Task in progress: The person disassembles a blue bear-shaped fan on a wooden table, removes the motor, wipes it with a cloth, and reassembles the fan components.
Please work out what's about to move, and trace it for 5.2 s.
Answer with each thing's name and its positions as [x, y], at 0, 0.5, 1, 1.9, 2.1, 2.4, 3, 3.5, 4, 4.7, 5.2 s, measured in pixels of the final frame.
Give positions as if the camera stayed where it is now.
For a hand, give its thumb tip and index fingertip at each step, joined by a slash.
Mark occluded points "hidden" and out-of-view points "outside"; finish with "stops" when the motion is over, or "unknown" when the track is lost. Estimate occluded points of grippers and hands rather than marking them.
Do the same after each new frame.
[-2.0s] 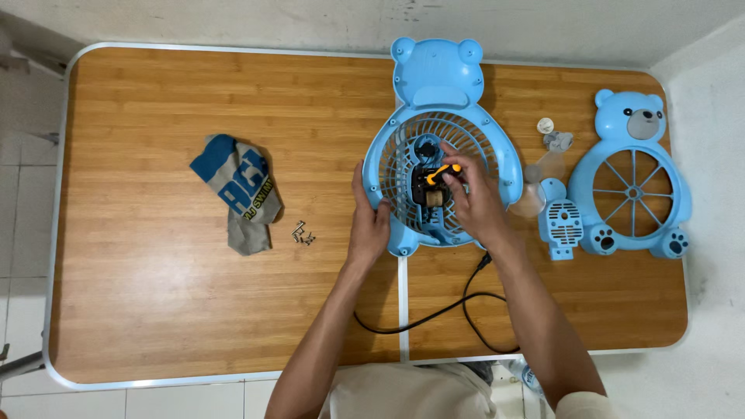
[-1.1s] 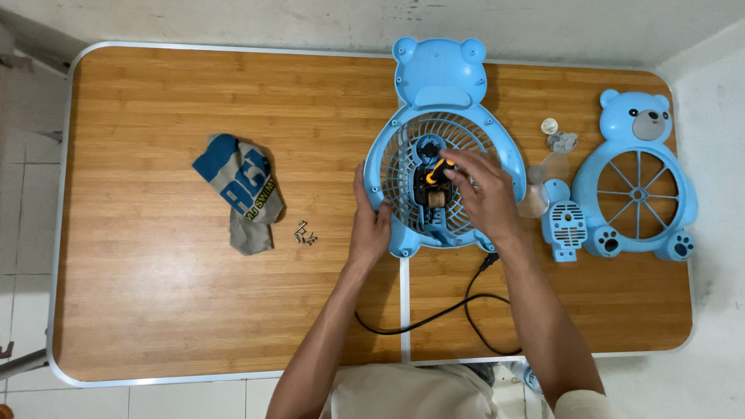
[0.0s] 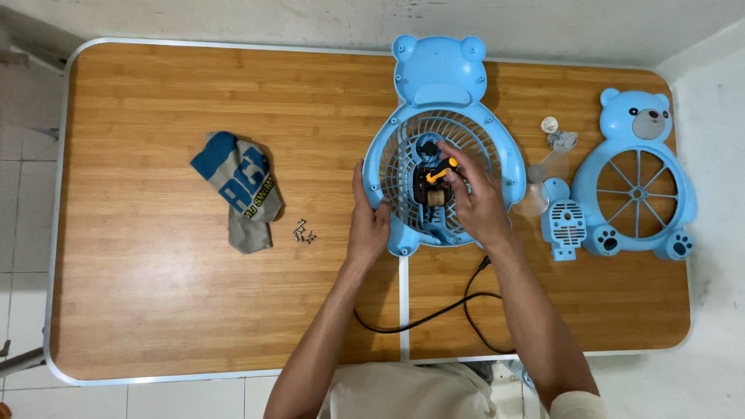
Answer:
black and orange screwdriver: [441, 171] [436, 174] [445, 174] [440, 178] [447, 175] [439, 180] [434, 181] [441, 178] [437, 177] [492, 178] [518, 192]
left hand: [382, 201]/[357, 163] [385, 191]/[356, 159] [406, 198]/[427, 171] [407, 176]/[423, 157] [415, 177]/[424, 164] [409, 180]/[425, 159] [406, 170]/[421, 149] [397, 173]/[410, 145] [391, 164]/[396, 138] [416, 186]/[425, 180] [424, 185]/[422, 180]
right hand: [446, 177]/[443, 148] [435, 178]/[433, 160] [433, 180]/[438, 161] [448, 178]/[440, 161] [448, 177]/[451, 158] [435, 183]/[440, 168] [429, 182]/[430, 165] [438, 179]/[435, 160] [434, 175]/[433, 156] [507, 176]/[511, 159] [539, 191]/[544, 181]

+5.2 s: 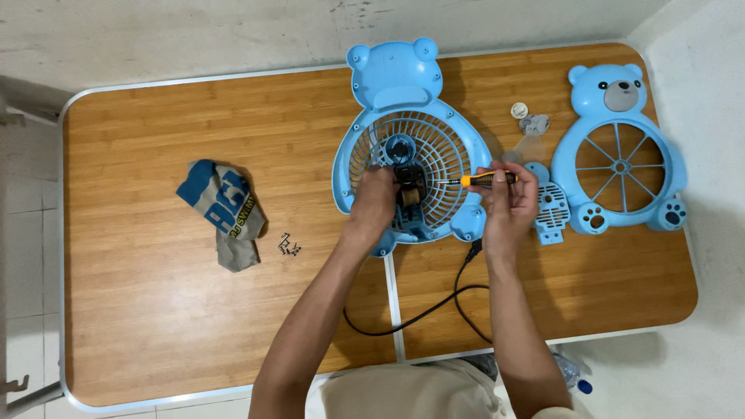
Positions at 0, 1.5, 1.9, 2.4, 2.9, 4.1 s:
black and orange screwdriver: [481, 179] [455, 181] [455, 181] [459, 186] [460, 186] [433, 228]
left hand: [396, 185]/[394, 181] [384, 199]/[392, 182] [390, 190]/[394, 183] [385, 195]/[399, 177] [390, 188]/[397, 177] [382, 218]/[387, 214]
right hand: [499, 175]/[504, 165] [465, 176]/[470, 163] [464, 174]/[469, 163] [471, 174]/[475, 162] [471, 173]/[474, 163] [434, 189]/[425, 183]

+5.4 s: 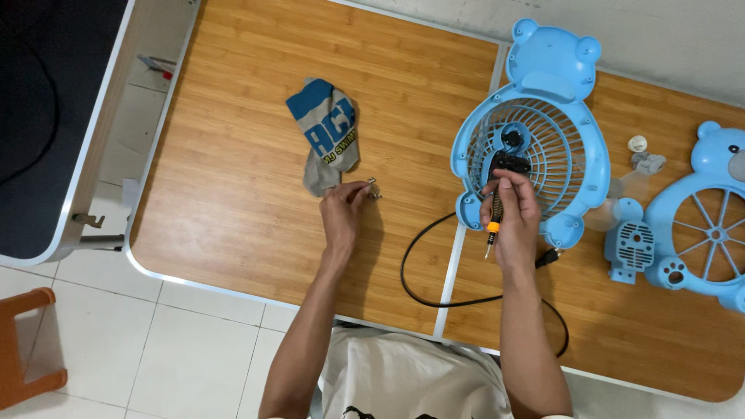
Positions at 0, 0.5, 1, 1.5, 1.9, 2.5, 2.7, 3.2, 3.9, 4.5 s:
black and orange screwdriver: [495, 218] [501, 215] [549, 221] [581, 232] [602, 184] [540, 186] [540, 184] [541, 179] [541, 172] hidden
long silver screw: [368, 183] [374, 182] [377, 189] [380, 197] stops
left hand: [367, 188]/[365, 181] [371, 185]/[369, 178] [377, 171]/[377, 159] [469, 166]/[445, 131] [460, 169]/[449, 136] [460, 168]/[449, 133] [460, 164]/[451, 129] stops
right hand: [506, 181]/[496, 175] [513, 179]/[503, 172] [572, 187]/[564, 178] [601, 189]/[592, 182] [591, 173]/[587, 163] [518, 204]/[533, 163] [511, 206]/[520, 162] [508, 206]/[522, 162] [511, 204]/[537, 137] [493, 193]/[531, 198]

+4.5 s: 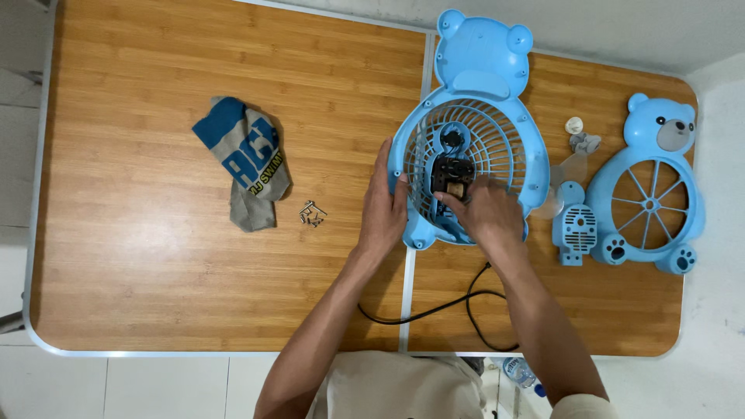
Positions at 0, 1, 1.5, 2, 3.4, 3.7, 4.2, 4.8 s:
black and orange screwdriver: hidden [486, 188] [503, 181] [531, 172] [553, 198] [545, 203] [546, 211] [548, 213]
black fan motor with copper coil: [453, 178] [457, 173] [465, 169] [490, 158] [519, 163] [507, 171] [516, 170] [518, 172]
left hand: [402, 174]/[388, 139] [405, 180]/[387, 145] [406, 178]/[386, 145] [402, 181]/[384, 148] [394, 187]/[375, 152] [393, 187]/[380, 152] [396, 193]/[397, 166] [393, 197]/[405, 181]
right hand: [436, 196]/[474, 195] [460, 187]/[484, 194] [479, 176]/[489, 187] [507, 165]/[512, 179] [540, 176]/[533, 186] [529, 185]/[521, 192] [537, 184]/[531, 190] [540, 187]/[534, 191]

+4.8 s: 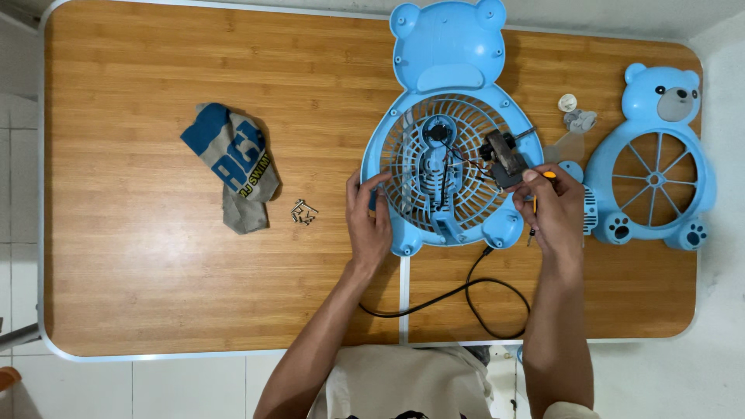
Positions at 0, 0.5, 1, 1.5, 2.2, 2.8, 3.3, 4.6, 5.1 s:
black and orange screwdriver: [539, 198] [537, 195] [540, 196] [539, 197] [537, 196] [524, 188] [508, 166] [517, 188] [516, 187]
black fan motor with copper coil: [504, 158] [498, 159] [502, 160] [502, 159] [501, 158] [494, 139] [472, 157] [485, 151] [486, 146]
left hand: [380, 192]/[389, 175] [381, 190]/[392, 178] [382, 188]/[391, 176] [386, 190]/[395, 172] [387, 190]/[395, 171] [385, 181]/[392, 157] [389, 188]/[381, 148] [392, 188]/[391, 153] [455, 183]/[465, 157]
right hand: [529, 171]/[523, 176] [520, 174]/[517, 181] [525, 171]/[519, 179] [525, 173]/[519, 181] [522, 170]/[517, 179] [517, 146]/[507, 162] [485, 162]/[493, 176] [508, 156]/[503, 172] [510, 154]/[502, 168]

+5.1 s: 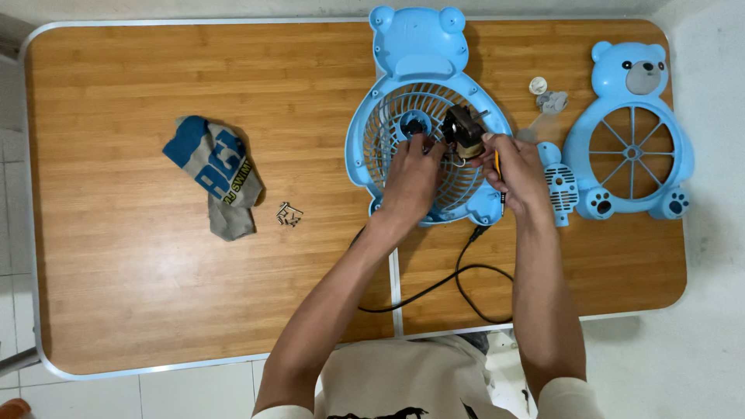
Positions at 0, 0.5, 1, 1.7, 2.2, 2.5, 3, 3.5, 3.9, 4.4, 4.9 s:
black and orange screwdriver: [498, 169] [500, 167] [500, 167] [487, 150] [475, 156] [473, 159] [476, 163] [505, 176] [522, 201] [514, 205] [514, 208]
black fan motor with copper coil: [464, 132] [468, 130] [467, 130] [451, 143] [450, 144] [449, 147] [449, 157] stops
left hand: [437, 170]/[444, 144] [428, 163]/[433, 147] [447, 198]/[449, 191] [446, 211]/[471, 199] [383, 181]/[405, 148] [369, 167]/[338, 122] [362, 166]/[336, 125] [374, 168]/[347, 133] [346, 177]/[342, 152] [364, 226]/[368, 210] [365, 225]/[370, 213]
right hand: [489, 137]/[482, 152] [491, 137]/[488, 154] [489, 136]/[484, 150] [464, 148]/[478, 158] [456, 156]/[480, 153] [455, 160]/[480, 162] [460, 168]/[480, 168] [483, 170]/[491, 171] [501, 190]/[514, 180] [492, 194]/[507, 172] [494, 196]/[508, 171]

